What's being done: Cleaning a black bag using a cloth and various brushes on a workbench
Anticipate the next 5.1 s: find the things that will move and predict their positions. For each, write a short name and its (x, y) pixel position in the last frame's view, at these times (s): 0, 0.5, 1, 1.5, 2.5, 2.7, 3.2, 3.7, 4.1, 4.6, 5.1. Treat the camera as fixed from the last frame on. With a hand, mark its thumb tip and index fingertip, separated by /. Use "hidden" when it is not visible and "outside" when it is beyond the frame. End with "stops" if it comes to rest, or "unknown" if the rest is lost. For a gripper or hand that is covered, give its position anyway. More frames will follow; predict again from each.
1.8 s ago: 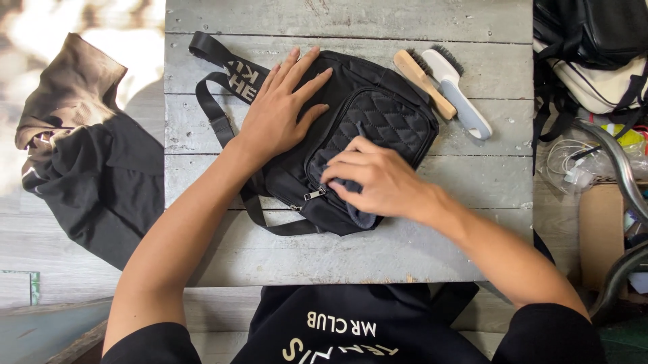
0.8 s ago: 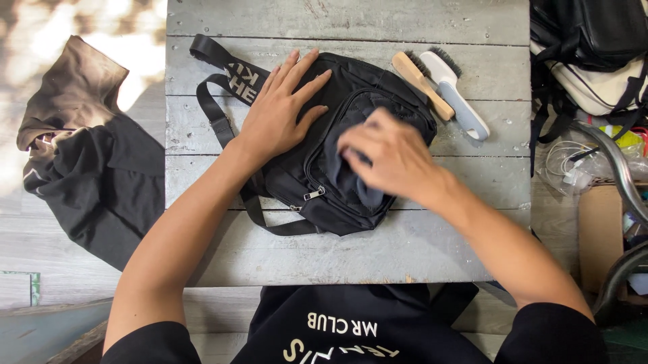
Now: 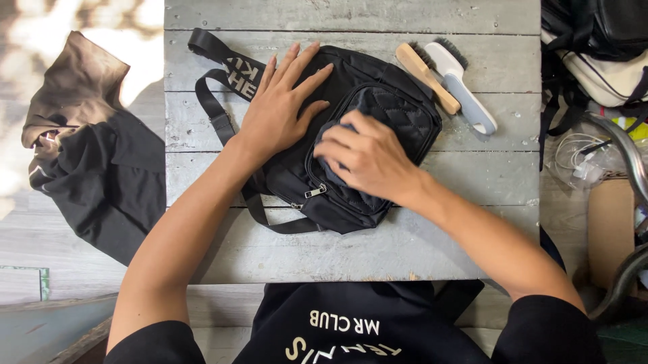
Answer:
black quilted sling bag: (341, 136) (338, 135) (341, 136) (342, 134) (352, 132) (355, 132) (355, 133) (340, 115) (313, 82) (314, 81) (313, 87)
dark blue-grey cloth: (342, 152) (410, 114) (381, 108) (370, 132) (570, 65) (537, 69) (523, 61) stops
wooden brush: (427, 78) (427, 78) (427, 78) (427, 78) (427, 78) (427, 78) (427, 78) (439, 69) (432, 73) (424, 97) (429, 78)
white-handled brush: (461, 87) (461, 87) (461, 87) (461, 87) (461, 87) (461, 87) (461, 87) (462, 69) (459, 66) (460, 81) (475, 76)
left hand: (326, 101)/(332, 66) (324, 102)/(331, 68) (324, 102)/(332, 67) (323, 101)/(330, 67) (333, 104)/(351, 81) (345, 120)/(356, 103) (334, 131)/(359, 106) (327, 107)/(336, 78) (310, 70)/(296, 44) (346, 73)/outside (320, 60)/outside
right hand: (327, 153)/(319, 152) (404, 106)/(400, 108) (368, 106)/(363, 107) (346, 135)/(340, 142) (638, 39)/(638, 32) (575, 39)/(584, 10) (469, 77)/(478, 80) (450, 100)/(461, 98) (440, 96)/(457, 102) (419, 117)/(441, 123) (441, 101)/(449, 95)

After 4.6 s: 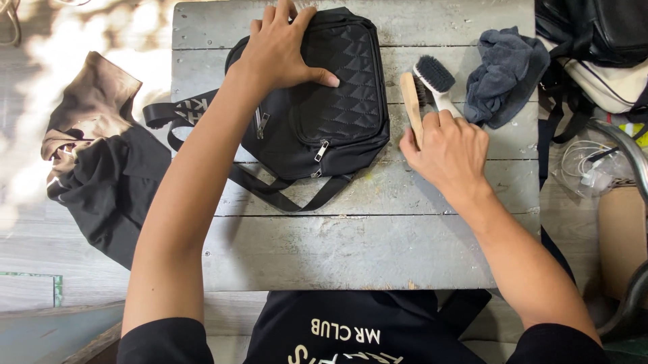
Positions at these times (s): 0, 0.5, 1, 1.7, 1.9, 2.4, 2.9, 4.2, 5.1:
black quilted sling bag: (309, 96) (309, 101) (309, 121) (290, 122) (273, 118) (294, 138) (307, 159) (310, 161) (313, 162)
wooden brush: (413, 108) (415, 91) (400, 109) (426, 88) (429, 86) (401, 110) (341, 168) (353, 187) (372, 136)
left hand: (339, 87)/(312, 9) (316, 76)/(250, 21) (323, 83)/(287, 20) (284, 66)/(241, 55) (244, 73)/(199, 73) (264, 81)/(237, 62) (333, 121)/(330, 89) (324, 109)/(326, 89) (324, 109)/(328, 90)
right hand: (410, 128)/(432, 132) (429, 111)/(437, 106) (409, 125)/(415, 121) (438, 108)/(440, 109) (440, 106)/(442, 108) (410, 125)/(418, 119) (348, 178)/(346, 156) (370, 193)/(351, 178) (383, 149)/(377, 128)

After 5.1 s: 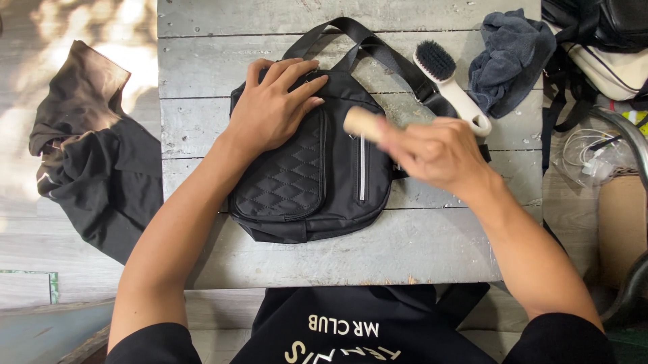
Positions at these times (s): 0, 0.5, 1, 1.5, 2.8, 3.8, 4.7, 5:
wooden brush: (372, 127) (360, 182) (377, 128) (361, 174) (371, 159) (376, 187) (377, 177) (376, 159)
right hand: (383, 141)/(376, 119) (378, 193)/(357, 176) (391, 134)/(377, 119) (380, 185)/(357, 168) (390, 168)/(370, 155) (398, 197)/(375, 187) (399, 189)/(380, 181) (399, 169)/(373, 158)

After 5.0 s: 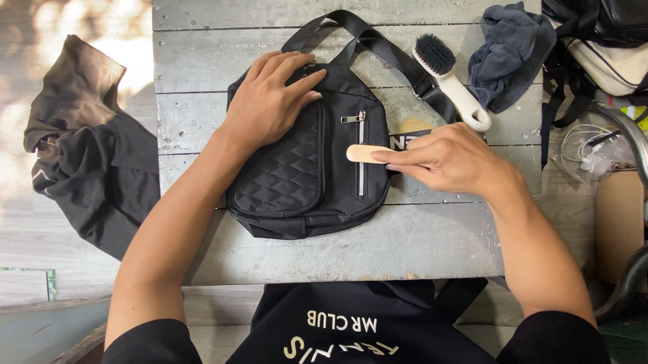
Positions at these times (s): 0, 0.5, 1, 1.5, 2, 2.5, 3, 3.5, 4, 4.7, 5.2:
wooden brush: (375, 155) (375, 109) (361, 127) (356, 140) (367, 129) (373, 139) (376, 114) (366, 116) (361, 142) (366, 142) (374, 106)
right hand: (398, 165)/(372, 155) (386, 126)/(374, 110) (378, 141)/(357, 129) (372, 152)/(351, 139) (387, 145)/(362, 131) (394, 150)/(376, 141) (392, 129)/(380, 106) (383, 133)/(366, 111) (377, 153)/(355, 137) (380, 152)/(365, 135) (388, 120)/(376, 100)

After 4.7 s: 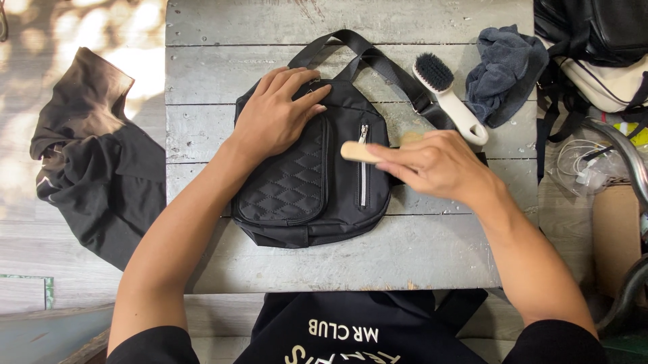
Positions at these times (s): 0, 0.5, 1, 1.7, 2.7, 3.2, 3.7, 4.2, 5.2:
wooden brush: (369, 154) (377, 120) (351, 113) (334, 109) (355, 173) (358, 160) (349, 207) (346, 215) (351, 214)
left hand: (323, 106)/(326, 90) (323, 108)/(327, 87) (270, 82)/(282, 65) (265, 88)/(276, 69) (263, 88)/(274, 72) (329, 161)/(341, 119) (332, 148)/(326, 119) (338, 134)/(326, 114) (339, 136)/(327, 114)
right hand: (382, 164)/(368, 147) (390, 133)/(379, 115) (363, 128)/(353, 107) (347, 124)/(330, 99) (372, 182)/(349, 164) (376, 173)/(356, 151) (373, 211)/(343, 201) (365, 225)/(337, 212) (374, 219)/(341, 213)

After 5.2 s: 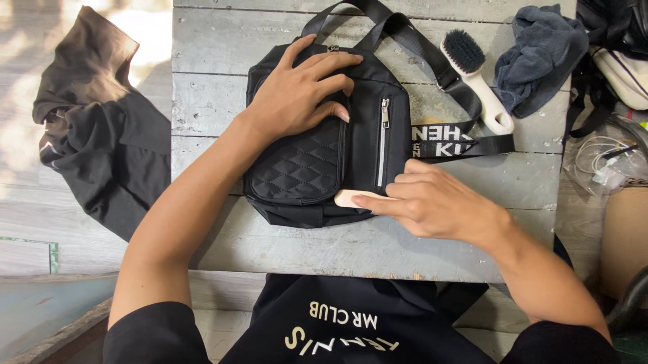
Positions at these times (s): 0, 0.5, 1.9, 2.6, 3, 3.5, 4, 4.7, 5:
wooden brush: (362, 199) (390, 167) (390, 95) (358, 58) (361, 53) (389, 66) (372, 57) (395, 83) (401, 105)
left hand: (356, 115)/(345, 91) (354, 114)/(346, 90) (352, 117)/(346, 92) (317, 52)/(311, 31) (311, 55)/(307, 43) stops
right hand: (386, 206)/(353, 198) (414, 173)/(390, 172) (402, 117)/(384, 93) (369, 76)/(351, 53) (369, 67)/(357, 41) (396, 81)/(386, 58) (377, 71)/(363, 48) (406, 98)/(392, 77) (413, 124)/(401, 99)

